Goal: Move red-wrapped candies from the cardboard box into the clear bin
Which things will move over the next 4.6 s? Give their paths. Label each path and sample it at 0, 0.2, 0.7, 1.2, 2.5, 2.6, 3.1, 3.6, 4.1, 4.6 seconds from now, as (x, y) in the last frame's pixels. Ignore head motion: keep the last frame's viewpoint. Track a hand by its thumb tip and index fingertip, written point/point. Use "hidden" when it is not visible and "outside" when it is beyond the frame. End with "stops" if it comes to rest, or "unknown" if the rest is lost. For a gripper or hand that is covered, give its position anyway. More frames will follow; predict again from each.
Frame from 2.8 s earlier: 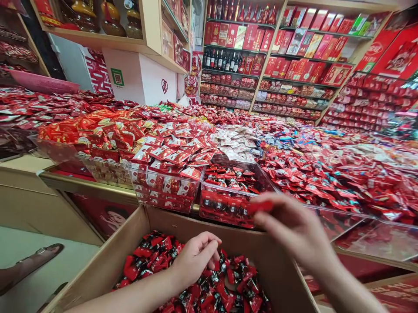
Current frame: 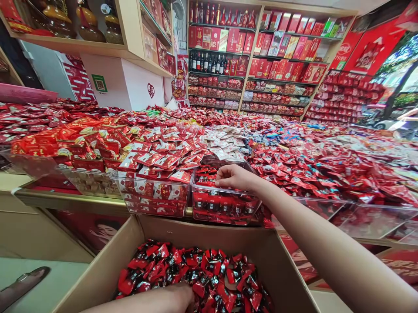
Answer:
red and black wrapped candy: hidden hidden (208, 243) (202, 257) (236, 171) (233, 174) (207, 236) (207, 239) (231, 171) (222, 183)
right hand: (216, 185)/(218, 184) (216, 185)/(218, 184) (216, 179)/(217, 179) (208, 270)/(201, 243) (245, 174)/(244, 175) (241, 172)/(239, 171) (215, 249)/(216, 247) (211, 256)/(200, 249) (229, 175)/(229, 173) (225, 189)/(225, 190)

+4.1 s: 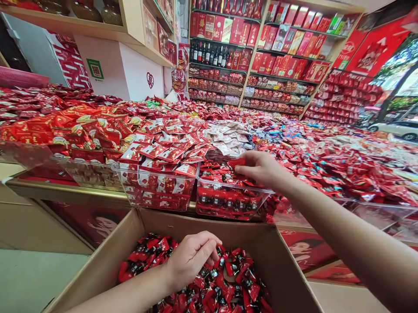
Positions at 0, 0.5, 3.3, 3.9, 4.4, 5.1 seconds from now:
red and black wrapped candy: (239, 165) (228, 178) hidden hidden hidden hidden
red and black wrapped candy: hidden hidden hidden (201, 274) (204, 238) (193, 222)
red and black wrapped candy: hidden hidden hidden hidden (214, 258) (207, 226)
left hand: (216, 241)/(223, 248) (217, 245)/(222, 255) outside/(186, 312) (206, 298)/(208, 276) (217, 248)/(212, 243) (202, 216)/(199, 217)
right hand: (238, 169)/(237, 167) (231, 183)/(230, 185) (228, 183)/(227, 182) (227, 183)/(226, 183) (228, 171)/(228, 177) (227, 177)/(229, 181)

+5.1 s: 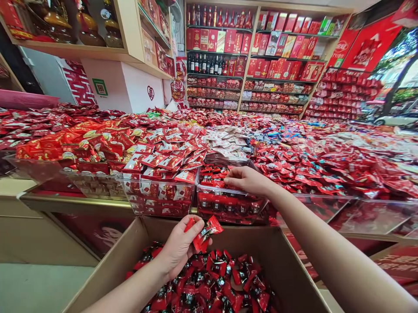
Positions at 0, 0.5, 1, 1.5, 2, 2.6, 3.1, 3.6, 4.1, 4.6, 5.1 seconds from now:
red and black wrapped candy: (195, 228) (207, 220) (211, 232) (218, 242) (247, 181) (233, 182) (229, 181) hidden hidden hidden hidden
red and black wrapped candy: (208, 231) (200, 239) (201, 255) (203, 264) (201, 260) (202, 261) (202, 259) (204, 259) (203, 261) (203, 261) (204, 251)
left hand: (203, 222)/(201, 223) (200, 219)/(200, 219) (203, 222)/(212, 231) (212, 238)/(213, 249) (206, 230)/(211, 243) (207, 231)/(211, 244) (207, 231)/(211, 245) (208, 232)/(212, 245) (208, 234)/(210, 247) (206, 232)/(210, 245) (202, 230)/(209, 236)
right hand: (226, 181)/(228, 185) (232, 169)/(230, 170) (221, 235)/(216, 234) (221, 245)/(218, 240) (248, 174)/(246, 173) (241, 187)/(235, 182) (239, 187)/(234, 187) (219, 182)/(221, 185) (221, 184)/(225, 189) (221, 185)/(223, 190) (223, 179)/(230, 186)

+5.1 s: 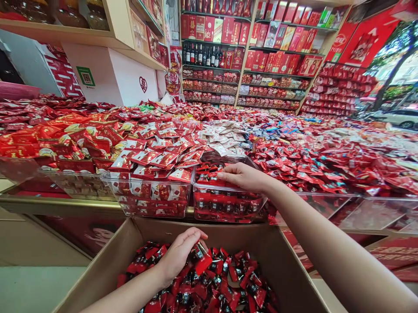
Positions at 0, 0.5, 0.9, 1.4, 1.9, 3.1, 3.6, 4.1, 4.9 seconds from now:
red and black wrapped candy: (201, 256) (200, 232) (201, 231) (171, 240) (188, 284) hidden hidden hidden hidden
left hand: (199, 233)/(207, 239) (204, 233)/(201, 219) (194, 224)/(196, 218) (189, 225)/(195, 220) (213, 251)/(211, 287) (243, 189)/(242, 188) (251, 188)/(243, 191) unknown
right hand: (221, 178)/(229, 185) (220, 179)/(221, 185) (221, 181)/(222, 184) (222, 175)/(224, 179) (196, 296)/(191, 296) (267, 186)/(260, 186) (266, 188)/(259, 188) (264, 224)/(262, 227) outside/(253, 300)

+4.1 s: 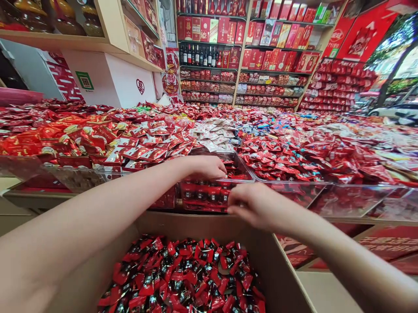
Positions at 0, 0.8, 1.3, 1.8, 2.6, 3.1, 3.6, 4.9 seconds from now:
red and black wrapped candy: hidden hidden hidden hidden (221, 245) (227, 261) (229, 257) (197, 233)
right hand: (234, 207)/(234, 211) (241, 295)/(236, 282) unknown

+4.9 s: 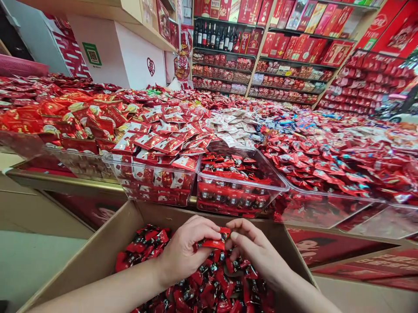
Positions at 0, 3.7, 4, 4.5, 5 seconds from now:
red and black wrapped candy: hidden (196, 296) (207, 248) (200, 227) (200, 230)
red and black wrapped candy: hidden hidden hidden (220, 251) (221, 238)
left hand: (215, 246)/(225, 241) outside/(184, 311) (202, 254)/(203, 251) (215, 230)/(212, 238) (217, 239)/(211, 241)
right hand: (232, 232)/(227, 231) (215, 306)/(205, 292) (216, 290)/(210, 276) (214, 263)/(213, 232) (222, 221)/(224, 231)

